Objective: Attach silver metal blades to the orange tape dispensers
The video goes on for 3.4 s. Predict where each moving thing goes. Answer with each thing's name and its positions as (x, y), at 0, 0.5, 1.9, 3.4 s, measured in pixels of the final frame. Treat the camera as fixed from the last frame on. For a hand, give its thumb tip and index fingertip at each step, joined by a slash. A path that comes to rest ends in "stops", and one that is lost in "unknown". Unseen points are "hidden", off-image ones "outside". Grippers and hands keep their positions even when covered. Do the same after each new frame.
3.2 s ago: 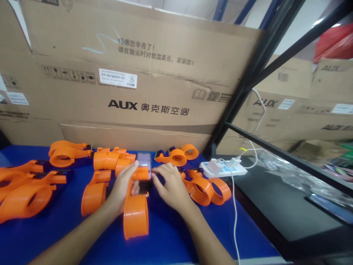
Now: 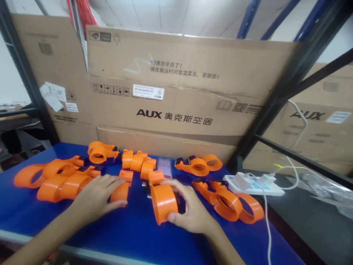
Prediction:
orange tape dispenser: (163, 199) (130, 200) (118, 190) (118, 190)
orange tape dispenser: (100, 155) (102, 153) (175, 175) (162, 197)
orange tape dispenser: (120, 191) (112, 185) stops
silver metal blade: hidden hidden (195, 156) (168, 162)
left hand: (122, 200)/(125, 180) (104, 156)/(105, 143) (180, 190)/(175, 173) (165, 165)/(164, 165)
right hand: (164, 215)/(161, 183) (129, 214)/(137, 187) (187, 159)/(189, 158) (172, 177)/(172, 180)

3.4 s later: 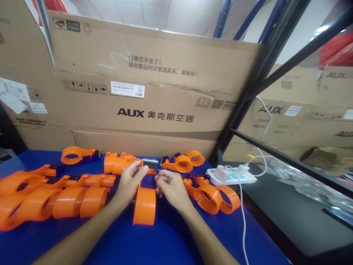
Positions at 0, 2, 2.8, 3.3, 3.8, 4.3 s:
orange tape dispenser: (145, 200) hidden (146, 218) (145, 212) (148, 217) (143, 217)
silver metal blade: (151, 162) hidden (147, 174) (147, 170) (146, 175) (145, 173)
right hand: (155, 177)/(155, 180) (166, 174)/(164, 172) (157, 184)/(153, 168) (157, 183)/(153, 168) (160, 184)/(154, 172) (159, 184)/(154, 172)

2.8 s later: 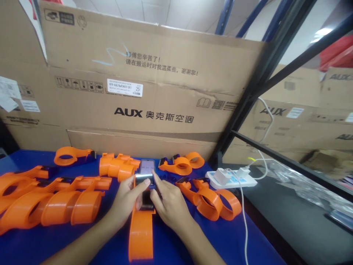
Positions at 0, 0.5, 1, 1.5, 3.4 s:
orange tape dispenser: (141, 227) (140, 219) (143, 225) (138, 225) (114, 207)
silver metal blade: (144, 177) (144, 172) (142, 178) (142, 176) (147, 187)
left hand: (148, 179)/(145, 187) (143, 172)/(140, 188) (148, 176)/(145, 186) (148, 177)/(143, 187) (123, 156)/(130, 163)
right hand: (154, 188)/(150, 170) (154, 187)/(150, 170) (158, 188)/(151, 175) (156, 188)/(151, 175) (153, 190)/(150, 185)

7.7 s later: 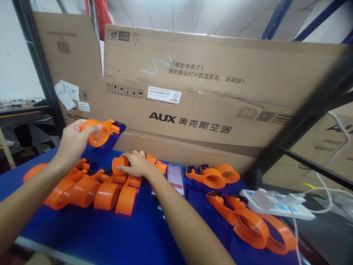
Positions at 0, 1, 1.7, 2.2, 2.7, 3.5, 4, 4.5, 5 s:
orange tape dispenser: (98, 132) (191, 196) (186, 208) (183, 211) (177, 212) (180, 212) (180, 212) (181, 215) (190, 229)
orange tape dispenser: (120, 166) (127, 165) stops
silver metal blade: (117, 124) (188, 157) (184, 168) (181, 164) (181, 166) (181, 170) (181, 170) (182, 172) (184, 180)
left hand: (100, 125)/(95, 125) (185, 163)/(189, 166) (185, 174)/(181, 177) (180, 167)/(180, 175) (177, 168)/(177, 178) (180, 173)/(172, 179) (180, 173)/(172, 179) (182, 176)/(173, 179) (189, 183)/(184, 186)
right hand: (116, 167)/(122, 155) (194, 167)/(191, 151) (193, 182)/(197, 195) (195, 184)/(191, 185) (204, 192)/(201, 189) (199, 196)/(193, 191) (208, 192)/(203, 191) (200, 190)/(197, 182) (194, 192)/(190, 181)

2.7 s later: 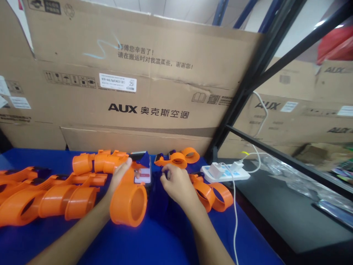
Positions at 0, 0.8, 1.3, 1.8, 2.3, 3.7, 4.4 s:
orange tape dispenser: (129, 199) (133, 199) (133, 199) (136, 201) (142, 211) (141, 211) (136, 211)
silver metal blade: (138, 155) (139, 158) (139, 158) (141, 160) (143, 167) (140, 169) (140, 169)
left hand: (132, 157)/(136, 167) (136, 161)/(132, 168) (136, 161)/(132, 169) (139, 163)/(134, 169) (146, 169)/(144, 173) (145, 168)/(141, 176) (144, 168)/(142, 173)
right hand: (165, 175)/(162, 172) (161, 179)/(157, 176) (168, 174)/(165, 174) (159, 173)/(158, 167) (151, 177)/(149, 167) (153, 180)/(147, 167) (173, 160)/(170, 165)

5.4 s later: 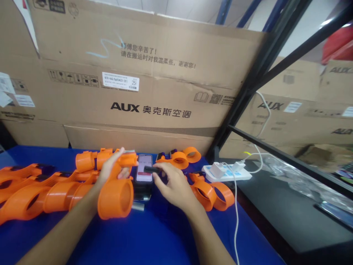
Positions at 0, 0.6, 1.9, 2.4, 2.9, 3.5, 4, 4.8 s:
orange tape dispenser: (60, 196) (60, 196) (60, 196) (60, 196) (60, 196) (60, 196) (54, 194) (31, 205)
orange tape dispenser: (116, 194) (130, 201) hidden (115, 188) (127, 187) (141, 187) (141, 183) (93, 193)
orange tape dispenser: (85, 161) (85, 161) (85, 161) (85, 161) (85, 161) (85, 161) (85, 161) (57, 152)
silver metal blade: (152, 170) hidden (158, 164) hidden hidden hidden hidden hidden
left hand: (125, 149)/(125, 165) (137, 157)/(137, 165) unknown
right hand: (155, 174)/(152, 169) (151, 173)/(149, 171) (163, 165)/(163, 167) (145, 201)/(146, 208) (150, 191)/(142, 165) (133, 208)/(131, 176) (131, 202)/(132, 175) (45, 162)/(54, 145)

